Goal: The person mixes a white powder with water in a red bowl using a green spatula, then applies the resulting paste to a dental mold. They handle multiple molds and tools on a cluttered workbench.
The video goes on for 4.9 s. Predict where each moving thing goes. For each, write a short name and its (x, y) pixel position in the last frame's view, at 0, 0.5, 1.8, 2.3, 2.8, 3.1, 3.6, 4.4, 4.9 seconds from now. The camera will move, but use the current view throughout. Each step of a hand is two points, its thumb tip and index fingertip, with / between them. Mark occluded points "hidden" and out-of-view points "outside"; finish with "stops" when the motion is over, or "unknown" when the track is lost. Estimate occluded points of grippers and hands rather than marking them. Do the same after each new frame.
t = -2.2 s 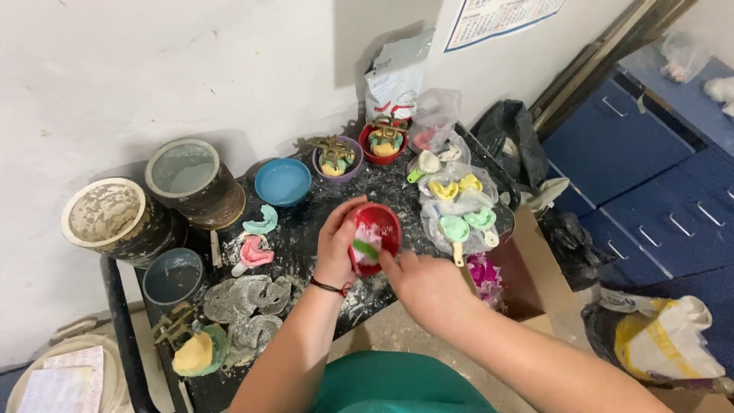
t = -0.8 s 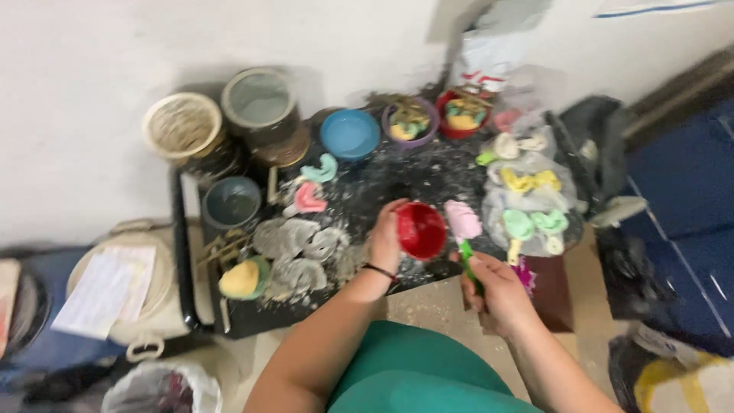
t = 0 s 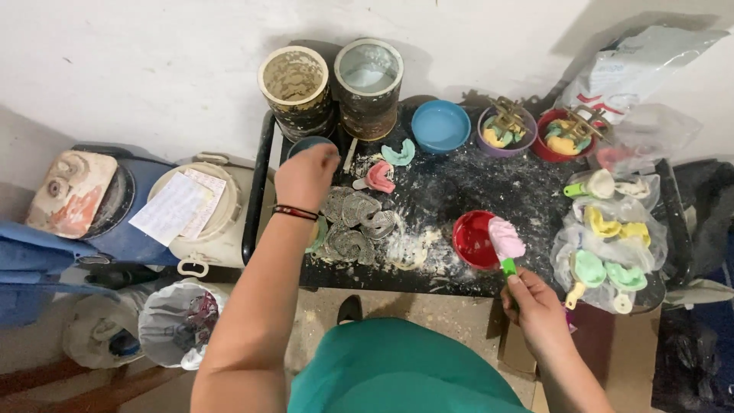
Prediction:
green spatula: (508, 264) (502, 265) (569, 269) (599, 270) (539, 271) (562, 276) (561, 271) (534, 270) (544, 253)
perforated metal impression tray: (359, 208) (370, 209) (521, 271) (521, 255) (519, 243) (517, 247) (513, 265) (502, 232) (520, 249)
left hand: (335, 161)/(339, 158) (352, 202)/(360, 196) (514, 310)/(538, 233) (520, 298)/(528, 215) (520, 292)/(525, 213) (514, 294)/(523, 208) (503, 312)/(528, 227) (506, 277)/(505, 201) (518, 291)/(527, 220)
right hand: (512, 277)/(498, 274) (506, 277)/(492, 276) (531, 269)/(545, 287) (590, 283)/(596, 251) (532, 299)/(550, 275) (575, 306)/(580, 280) (590, 311)/(586, 283) (569, 312)/(555, 281) (540, 294)/(561, 264)

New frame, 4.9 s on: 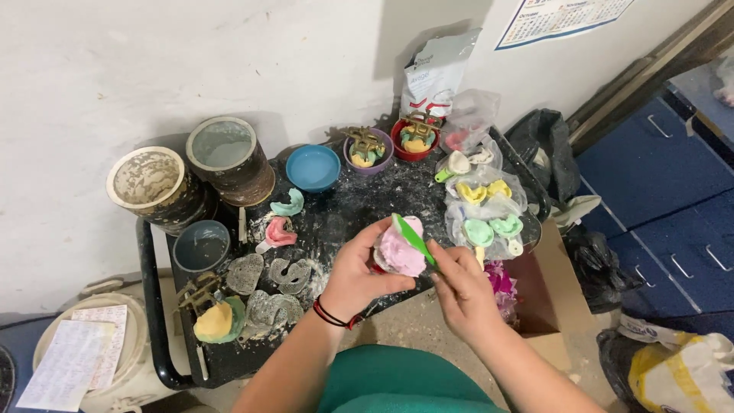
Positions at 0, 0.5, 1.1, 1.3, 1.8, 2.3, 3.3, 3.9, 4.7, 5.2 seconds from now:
green spatula: (417, 243) (417, 252) (413, 230) (421, 253) (411, 273) (397, 230) (383, 251) (389, 255) stops
perforated metal impression tray: (400, 248) (391, 243) (388, 247) (365, 235) (365, 242) (362, 247) (301, 250) (315, 260) (329, 243) (338, 250)
brass articulator with dental casts: (366, 147) (366, 147) (366, 147) (366, 147) (366, 147) (366, 147) (366, 147) (366, 147) (366, 128) (371, 126)
left hand: (412, 283)/(398, 221) (404, 278)/(389, 218) (403, 283)/(387, 221) (381, 271)/(364, 214) (380, 279)/(365, 219) (379, 280)/(356, 230) (324, 276)/(296, 235) (334, 282)/(312, 240) (338, 260)/(319, 216) (377, 122)/(349, 111)
right hand: (438, 276)/(434, 245) (439, 281)/(440, 252) (436, 271)/(431, 239) (444, 283)/(436, 256) (432, 274)/(418, 284) (408, 254)/(395, 259) (414, 256)/(397, 240) (386, 163)/(405, 166) (371, 105)/(379, 115) (376, 96)/(378, 102)

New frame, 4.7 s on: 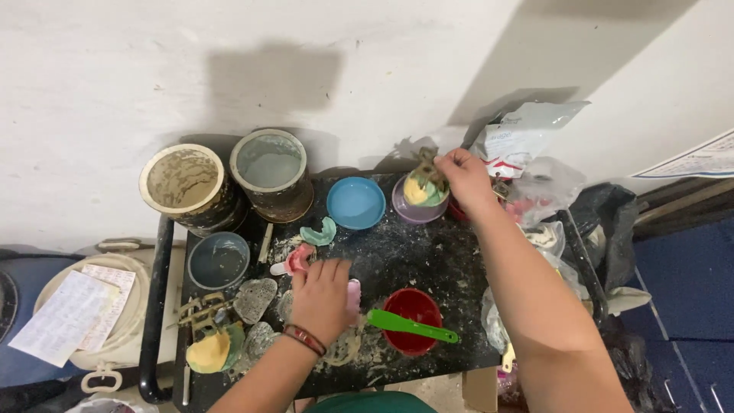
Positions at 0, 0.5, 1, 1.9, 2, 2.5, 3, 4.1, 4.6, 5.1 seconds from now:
brass articulator with dental casts: (424, 181) (431, 184) (435, 175) (417, 195) (419, 194) (436, 198) (417, 194) stops
upper green and yellow dental cast on brass frame: (478, 197) (478, 197) (478, 197) (478, 197) (478, 197) (474, 198) (491, 178) (457, 188) (423, 210) (427, 245)
lower green and yellow dental cast on brass frame: (476, 204) (476, 204) (476, 204) (476, 204) (476, 204) (473, 204) (502, 193) (490, 192) (471, 191) (472, 200)
left hand: (354, 315)/(347, 262) (441, 188)/(412, 161) (447, 178)/(414, 154) (417, 205)/(405, 179) (416, 206)/(404, 181) (441, 210)/(444, 193) (514, 188)/(482, 160) (477, 204)/(466, 179) (424, 185)/(443, 201) (451, 232)/(447, 232)
right hand: (437, 159)/(443, 171) (446, 151)/(445, 156) (460, 142)/(444, 150) (424, 184)/(425, 188) (440, 182)/(440, 180) (493, 182)/(497, 186) (519, 138)/(514, 144) (506, 149)/(502, 167) (500, 165)/(501, 173) (467, 227)/(454, 243)

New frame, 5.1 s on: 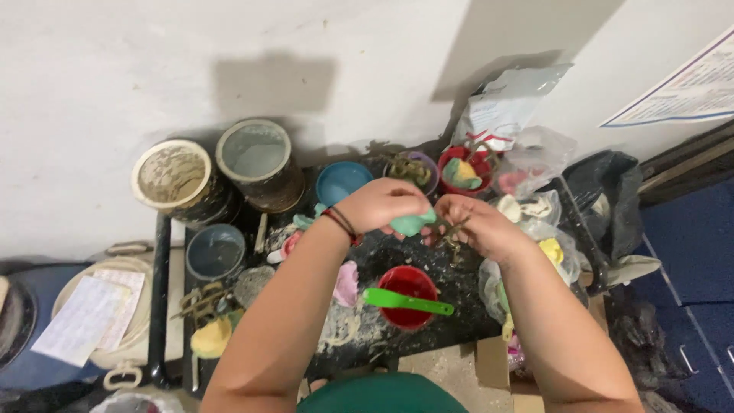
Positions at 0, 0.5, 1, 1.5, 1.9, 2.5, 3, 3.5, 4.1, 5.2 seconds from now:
perforated metal impression tray: (345, 283) (341, 286) (341, 283) (343, 285) (350, 320) (381, 310) (392, 297) (393, 301) (398, 299) (474, 318)
upper green and yellow dental cast on brass frame: (413, 221) (434, 246) (423, 270) (383, 298) (381, 312) (410, 309) (412, 309) (411, 312) (415, 311) hidden
left hand: (431, 204)/(430, 207) (344, 305)/(342, 253) (343, 307)/(340, 263) (349, 319)/(361, 245) (353, 345)/(384, 270) (380, 378)/(392, 262) (412, 330)/(393, 265) (410, 330)/(393, 269) (413, 324)/(402, 265) (415, 299)/(416, 284)
right hand: (448, 200)/(438, 218) (452, 266)/(444, 252) (444, 289)/(437, 276) (398, 321)/(422, 285) (395, 331)/(415, 297) (411, 324)/(441, 294) (418, 329)/(442, 306) (414, 331)/(439, 306) (416, 320)/(444, 303) (429, 326)/(484, 288)

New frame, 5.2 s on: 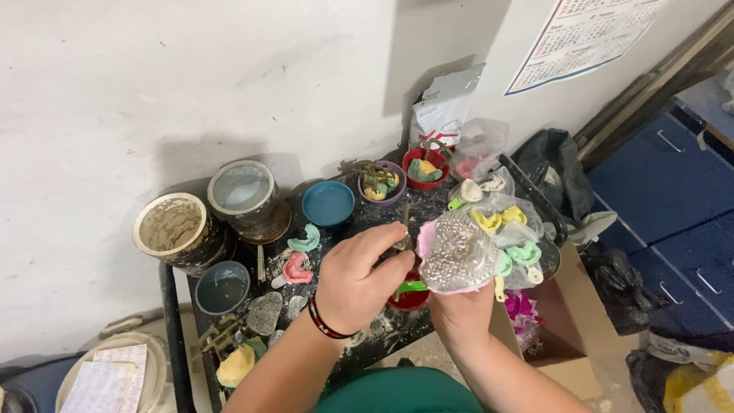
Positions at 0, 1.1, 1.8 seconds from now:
perforated metal impression tray: (458, 254) (367, 225) (333, 222)
upper green and yellow dental cast on brass frame: hidden (369, 249) (334, 246)
left hand: (408, 250)/(406, 234) (388, 245)/(381, 214) (347, 223)/(357, 203)
right hand: (427, 278)/(461, 236) (421, 317)/(484, 244) (426, 328)/(471, 257)

